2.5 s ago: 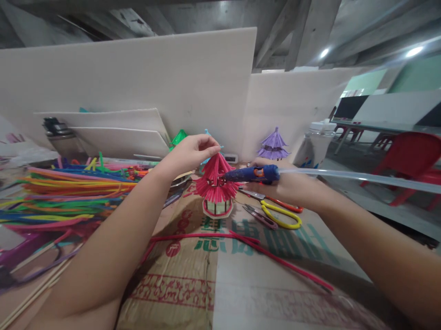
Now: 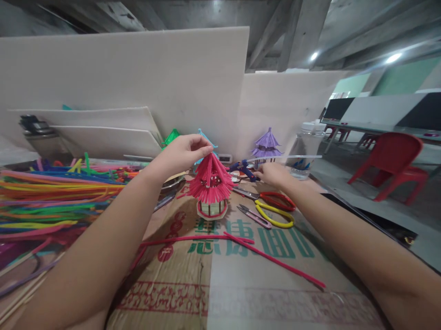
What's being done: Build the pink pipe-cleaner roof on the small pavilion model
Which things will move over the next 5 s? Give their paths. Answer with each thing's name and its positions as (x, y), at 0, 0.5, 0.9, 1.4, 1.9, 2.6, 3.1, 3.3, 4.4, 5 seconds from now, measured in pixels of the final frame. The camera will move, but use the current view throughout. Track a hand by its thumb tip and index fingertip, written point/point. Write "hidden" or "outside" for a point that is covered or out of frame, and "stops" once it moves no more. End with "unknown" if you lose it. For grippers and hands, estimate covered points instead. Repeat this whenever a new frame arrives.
pink-roofed pavilion model: (212, 186) (212, 186) (212, 185) (215, 186) (216, 187) (221, 185) (221, 185) (221, 188) (220, 186) (214, 180)
pink pipe cleaner: (275, 259) (279, 263) (261, 227) (253, 202) (243, 219) (243, 216) (241, 213) (241, 214) (236, 215) (232, 200)
left hand: (214, 149)/(210, 153) (214, 148)/(210, 153) (214, 147)/(211, 152) (217, 148)/(213, 153) (220, 150)/(214, 156) (225, 147)/(219, 154) (225, 147)/(219, 153) (225, 147)/(219, 154) (222, 148)/(216, 154) (214, 141)/(209, 148)
right hand: (253, 173)/(258, 176) (239, 256)/(246, 246) (233, 191)/(245, 202) (228, 168)/(233, 176) (227, 177)/(233, 188) (228, 175)/(236, 188) (228, 174)/(231, 184) (229, 175)/(232, 185) (225, 174)/(231, 183) (222, 182)/(230, 183)

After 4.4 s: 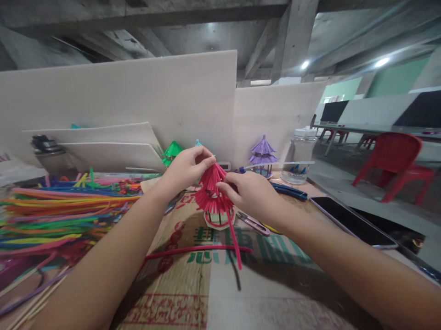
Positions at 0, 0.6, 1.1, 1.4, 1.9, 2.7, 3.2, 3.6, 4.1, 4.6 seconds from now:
pink pipe cleaner: (231, 223) (228, 208) (223, 213) (222, 214) (222, 215) (219, 220) (220, 219) stops
left hand: (217, 158)/(212, 164) (209, 152)/(205, 158) (215, 160)/(211, 165) (215, 168)/(213, 165) (217, 184)/(221, 165) (221, 171)/(221, 171) (219, 172)/(220, 172) (219, 171)/(218, 174) (219, 167)/(220, 171) (217, 189)/(221, 161)
right hand: (220, 183)/(227, 191) (218, 191)/(226, 191) (220, 193)/(221, 192) (221, 193)/(219, 193) (221, 191)/(219, 192) (216, 195)/(223, 197) (217, 197)/(219, 200) (217, 197)/(220, 201) (221, 190)/(219, 193) (225, 190)/(215, 192)

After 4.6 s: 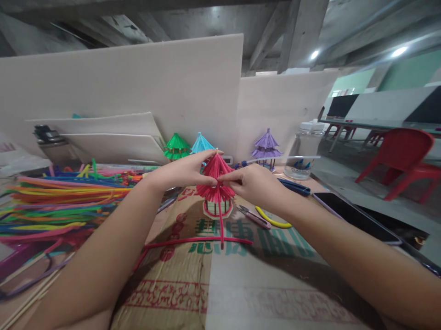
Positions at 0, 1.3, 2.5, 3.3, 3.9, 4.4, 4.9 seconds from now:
pink-roofed pavilion model: (217, 187) (216, 185) (230, 183) (225, 187) (224, 188) (226, 188) (228, 188)
pink pipe cleaner: (220, 209) (207, 212) (220, 206) (216, 216) (215, 217) (227, 214) (227, 214)
left hand: (219, 182)/(223, 154) (218, 177)/(215, 148) (222, 176)/(216, 174) (221, 177)/(219, 164) (222, 177)/(219, 163) (207, 160)/(206, 166) (217, 153)/(216, 157)
right hand: (227, 182)/(217, 184) (232, 184)/(228, 186) (237, 174)/(238, 184) (232, 184)/(234, 190) (232, 182)/(235, 192) (236, 187)/(238, 187) (259, 191)/(259, 188)

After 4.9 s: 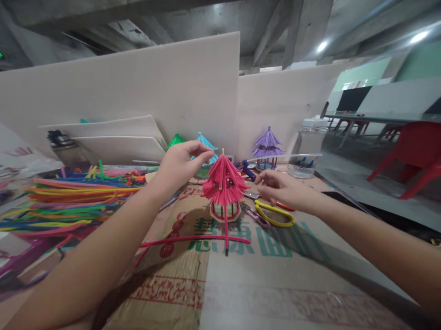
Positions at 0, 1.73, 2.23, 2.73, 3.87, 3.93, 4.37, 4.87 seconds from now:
pink pipe cleaner: (226, 213) (223, 214) (223, 216) (223, 214) (221, 222) (221, 222) (217, 226) (214, 267)
scissors with yellow and orange handles: (267, 207) (290, 198) (286, 199) (283, 200) (276, 203) (277, 203) (277, 204) (284, 196)
left hand: (213, 153)/(213, 157) (223, 188)/(230, 164) (221, 185)/(232, 165) (217, 185)/(233, 166) (218, 184)/(237, 167) (218, 184)/(237, 167) (219, 184)/(237, 166) (221, 185)/(231, 159)
right hand: (257, 191)/(257, 187) (289, 214)/(278, 203) unknown

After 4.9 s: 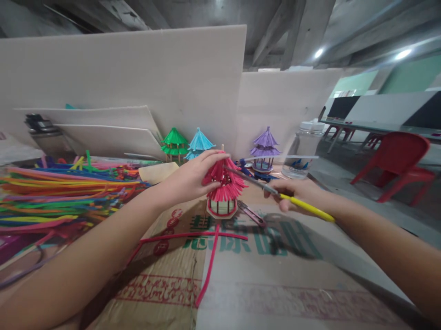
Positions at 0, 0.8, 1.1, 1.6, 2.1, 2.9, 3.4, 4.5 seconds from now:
pink-roofed pavilion model: (223, 186) (224, 185) (225, 184) (222, 185) (223, 186) (225, 188) (223, 188) (218, 176)
scissors with yellow and orange handles: (283, 195) (270, 201) (266, 203) (273, 204) stops
left hand: (221, 183)/(231, 157) (225, 185)/(231, 160) (224, 184)/(231, 162) (225, 171)/(222, 147) (225, 178)/(225, 145) (204, 146)/(203, 155) (205, 201)/(207, 198) (208, 193)/(209, 196)

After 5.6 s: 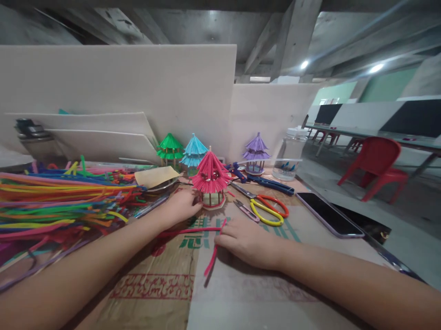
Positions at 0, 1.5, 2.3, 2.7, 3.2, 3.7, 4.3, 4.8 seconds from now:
pink pipe cleaner: hidden (226, 214) (226, 209) (227, 204) (228, 202) (229, 201) (226, 208) (226, 212)
left hand: (200, 202)/(200, 203) (221, 217)/(219, 218) (217, 208)/(214, 216) (215, 205)/(213, 214) (215, 204)/(213, 212) (214, 202)/(212, 211) (216, 207)/(212, 216) (221, 214)/(218, 218)

